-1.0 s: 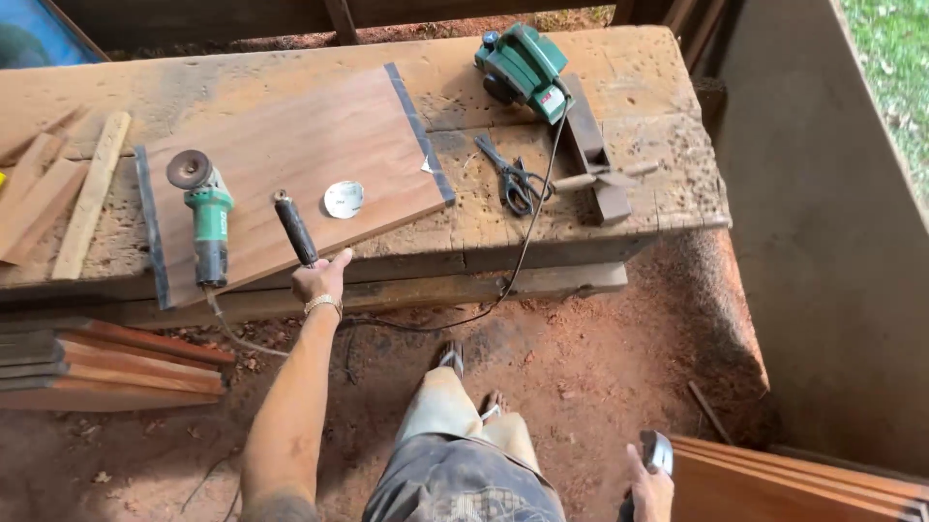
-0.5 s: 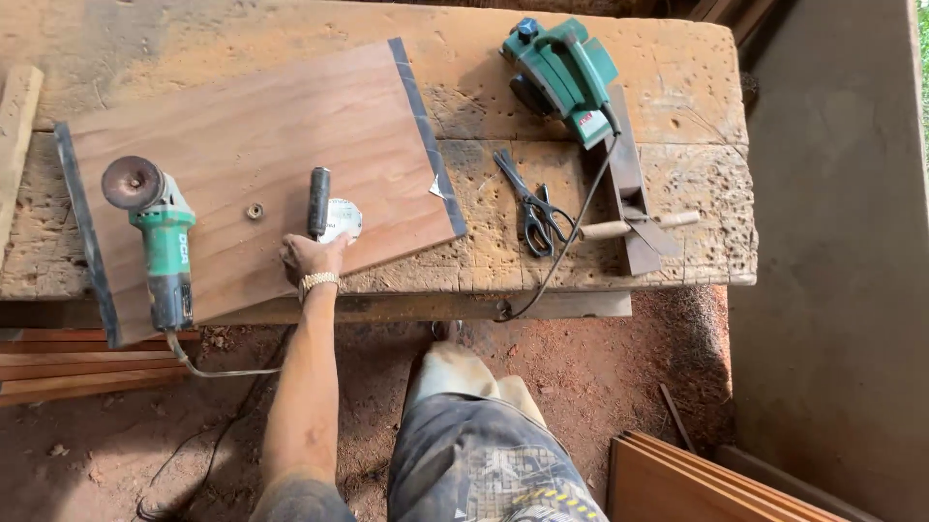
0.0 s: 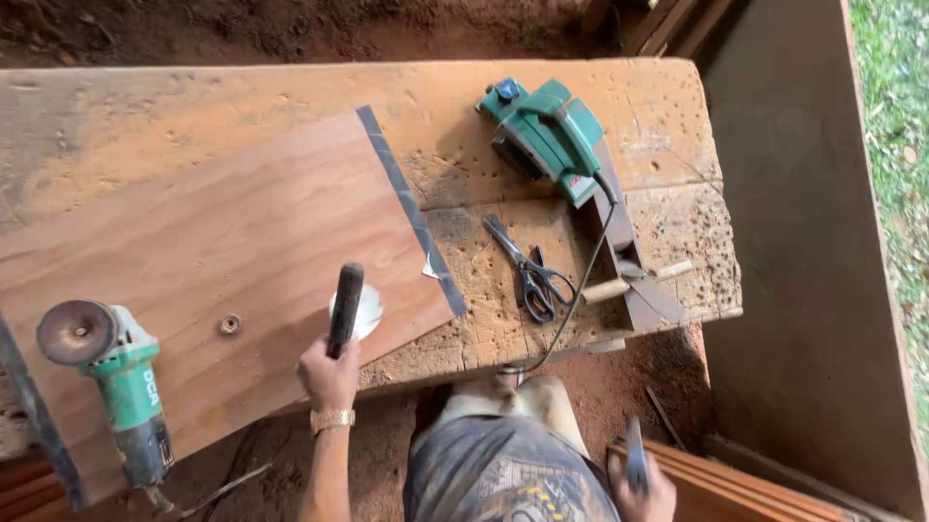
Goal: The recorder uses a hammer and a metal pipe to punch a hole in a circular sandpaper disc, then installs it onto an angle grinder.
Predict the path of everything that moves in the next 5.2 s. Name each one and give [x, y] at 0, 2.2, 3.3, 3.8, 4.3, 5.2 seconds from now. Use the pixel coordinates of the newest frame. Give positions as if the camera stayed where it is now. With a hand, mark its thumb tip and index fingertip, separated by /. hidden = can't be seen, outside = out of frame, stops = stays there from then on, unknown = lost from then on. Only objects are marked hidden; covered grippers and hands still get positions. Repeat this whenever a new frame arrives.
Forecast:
black-handled metal chisel: [345, 307] [395, 224] [457, 199] [460, 205] [476, 202] [503, 212]
claw hammer: [636, 457] [538, 261] [569, 256] [571, 257] [571, 257] [720, 182]
left hand: [353, 326]/[344, 334] [419, 233]/[419, 230] [484, 218]/[478, 222] [486, 219]/[479, 220] [492, 216]/[489, 211] [494, 227]/[494, 220]
right hand: [611, 442]/[619, 430] [540, 281]/[546, 271] [566, 275]/[574, 263] [567, 275]/[576, 261] [565, 274]/[576, 263] [689, 247]/[728, 183]

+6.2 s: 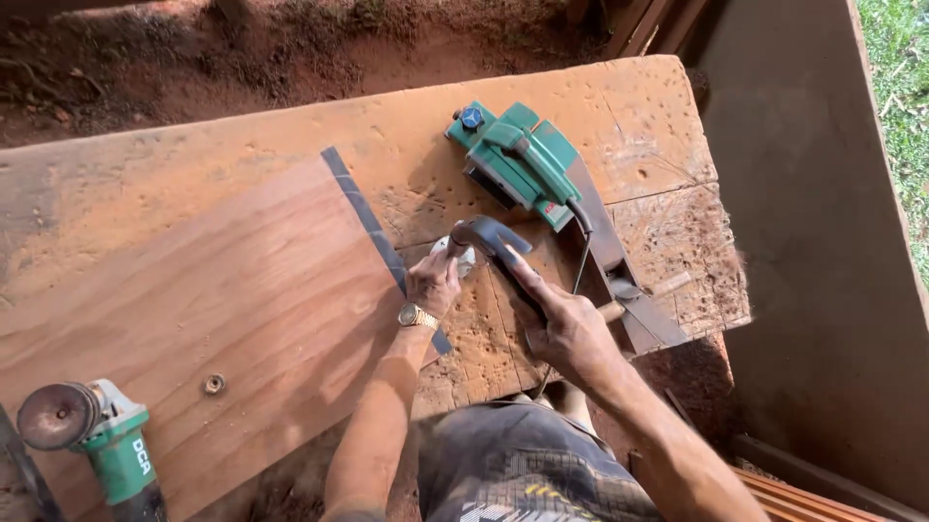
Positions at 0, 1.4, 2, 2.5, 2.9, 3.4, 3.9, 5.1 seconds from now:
black-handled metal chisel: [456, 248] [408, 265] [402, 277] [414, 216] [405, 224] [387, 239] [423, 233] [430, 234]
claw hammer: [501, 252] [501, 274] [501, 268] [500, 270] [501, 271] [502, 270] stops
left hand: [452, 255]/[451, 247] [436, 259]/[433, 269] [443, 281]/[443, 297] [444, 245]/[439, 239] [438, 249]/[432, 235] [436, 248]/[435, 248] [454, 254]/[448, 252] [454, 253]/[449, 250]
right hand: [520, 312]/[518, 261] [508, 317]/[504, 279] [507, 310]/[505, 273] [506, 311]/[505, 271] [508, 312]/[507, 273] [512, 315]/[511, 276] [509, 311]/[509, 270] [506, 310]/[505, 270]

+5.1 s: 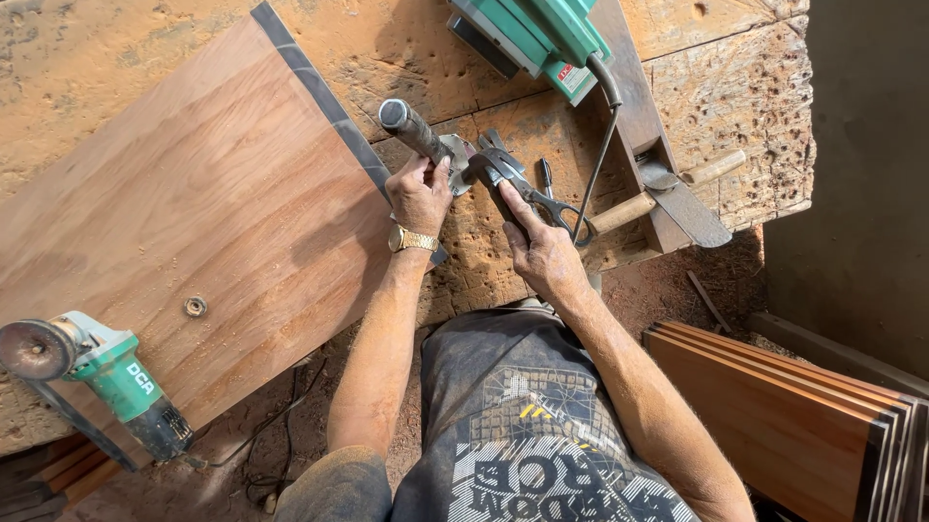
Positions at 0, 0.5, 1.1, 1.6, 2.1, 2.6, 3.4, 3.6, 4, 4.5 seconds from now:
black-handled metal chisel: [415, 132] [456, 154] [462, 158] [454, 155] [414, 137] [409, 116] [447, 108] stops
claw hammer: [496, 174] [565, 186] [638, 189] [509, 179] [514, 172] [495, 176] stops
right hand: [506, 229]/[506, 181] [565, 276]/[566, 211] [579, 251]/[588, 177] [569, 259]/[593, 196] [524, 225]/[528, 175] [503, 229]/[504, 182] [505, 224]/[507, 176] stops

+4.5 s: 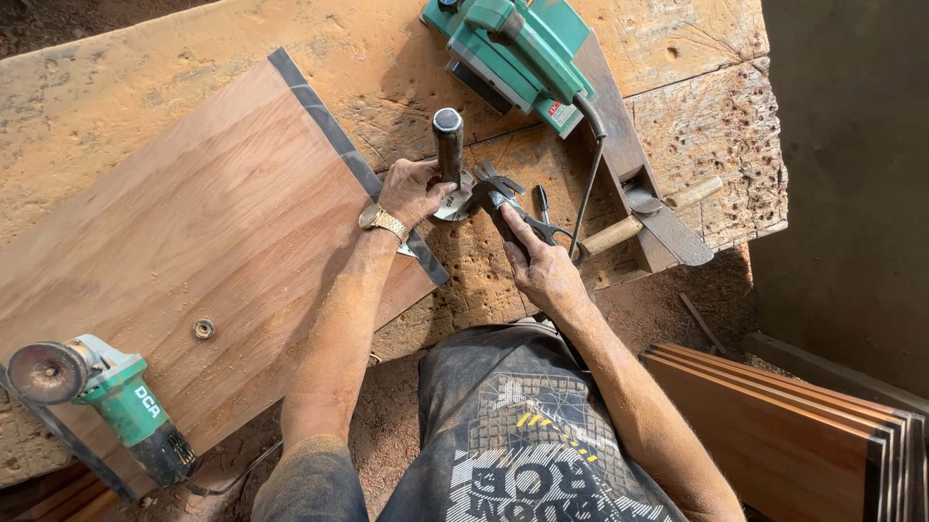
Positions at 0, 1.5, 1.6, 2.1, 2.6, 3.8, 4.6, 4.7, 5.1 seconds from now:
black-handled metal chisel: [449, 148] [447, 195] [448, 200] [414, 169] [379, 180] [408, 131] [418, 137] [426, 140] [449, 160]
claw hammer: [496, 200] [502, 204] [505, 200] [517, 223] [515, 218] [493, 187] [492, 186] [492, 186] [604, 177]
left hand: [454, 187]/[452, 173] [455, 195]/[456, 191] [454, 194]/[450, 191] [456, 178]/[438, 159] [431, 181]/[428, 190] [436, 169]/[434, 163] [446, 174]/[440, 164] [447, 175]/[440, 165] [445, 184]/[447, 166]
right hand: [507, 247]/[508, 203] [546, 275]/[544, 207] [537, 279]/[529, 213] [518, 270]/[521, 222] [519, 266]/[522, 220] [504, 235]/[504, 188] [505, 236]/[502, 190] [505, 236]/[504, 189] [570, 259]/[585, 196]

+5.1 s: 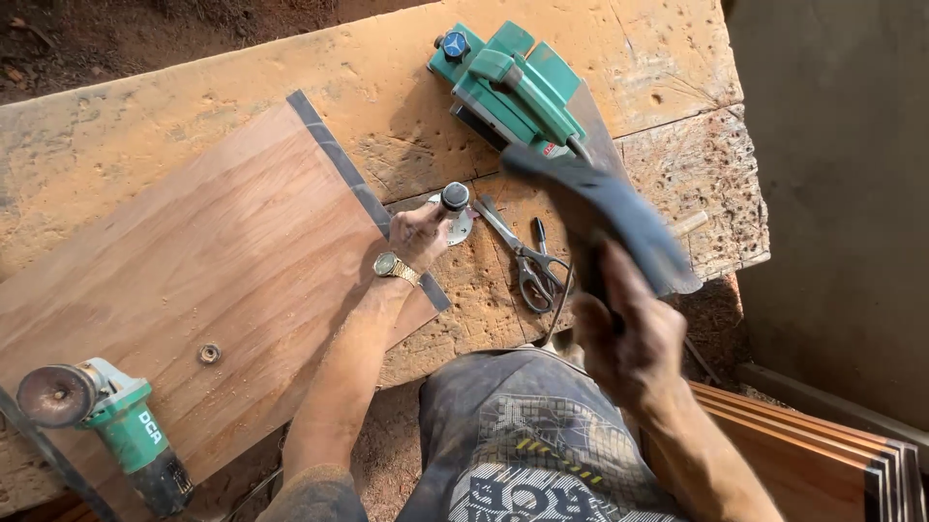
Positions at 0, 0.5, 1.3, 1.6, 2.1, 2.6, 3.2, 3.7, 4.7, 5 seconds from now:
black-handled metal chisel: [451, 200] [451, 201] [437, 220] [434, 202] [419, 199] [460, 346] [411, 354] [389, 380] [432, 337] [423, 331]
claw hammer: [598, 218] [589, 220] [491, 234] [498, 218] [537, 296] [529, 320] [518, 322] [524, 333] [510, 333] [510, 335]
round white-backed sandpaper disc: [454, 222] [454, 222] [454, 222] [454, 222] [466, 244] [469, 327] stops
left hand: [448, 222]/[450, 206] [447, 225]/[450, 209] [447, 220]/[450, 202] [448, 222]/[449, 212] [453, 229]/[448, 222] [469, 340]/[464, 331] [463, 347]/[458, 345] [433, 398]/[424, 370] [461, 371]/[458, 347] [463, 350]/[460, 342]
right hand: [569, 292]/[582, 235] [556, 286]/[570, 223] [514, 299]/[509, 245] [521, 281]/[520, 217] [546, 336]/[559, 317] [543, 358]/[549, 339] [535, 340]/[544, 338] [535, 346]/[542, 339] [515, 354]/[521, 348] [518, 357]/[523, 345]

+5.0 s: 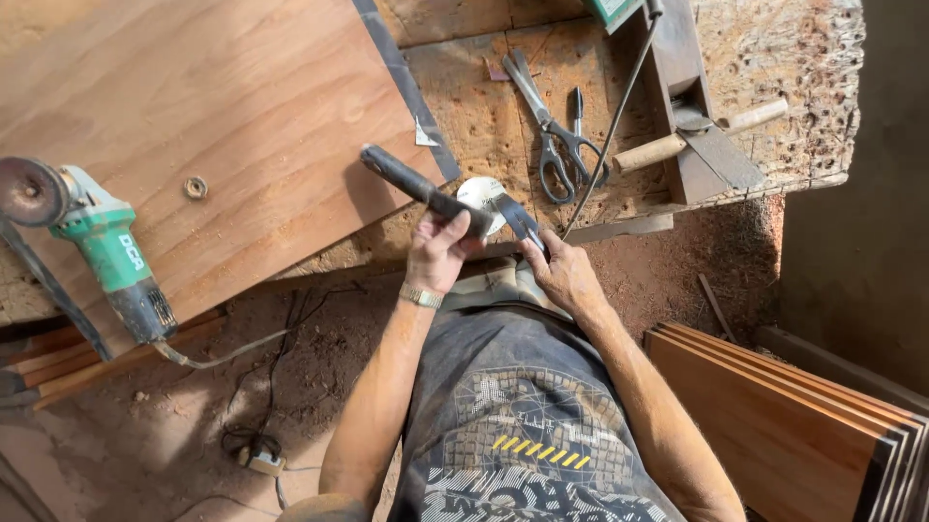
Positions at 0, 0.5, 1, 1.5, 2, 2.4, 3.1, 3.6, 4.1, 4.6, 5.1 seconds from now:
black-handled metal chisel: [424, 190] [415, 176] [450, 165] [458, 163] [466, 162] [429, 180] [429, 194] [403, 173] [445, 148] [443, 150] [464, 167]
claw hammer: [520, 220] [527, 216] [525, 228] [551, 203] [526, 153] [533, 237] [534, 231] [535, 232] [536, 232] [537, 232] [514, 171]
left hand: [465, 219]/[463, 212] [464, 207]/[455, 202] [476, 212]/[467, 204] [474, 214]/[468, 203] [474, 213]/[471, 220] [469, 218]/[462, 216] [471, 237]/[474, 213] [465, 209]/[454, 206] [470, 200]/[457, 195] stops
right hand: [525, 242]/[532, 237] [536, 238]/[543, 251] [530, 246]/[538, 265] [554, 201]/[578, 208] [547, 196]/[556, 185] [524, 263]/[538, 279] [522, 258]/[538, 271] [523, 259]/[543, 273] [525, 259]/[547, 275] [525, 259]/[548, 275] [530, 191]/[555, 175]

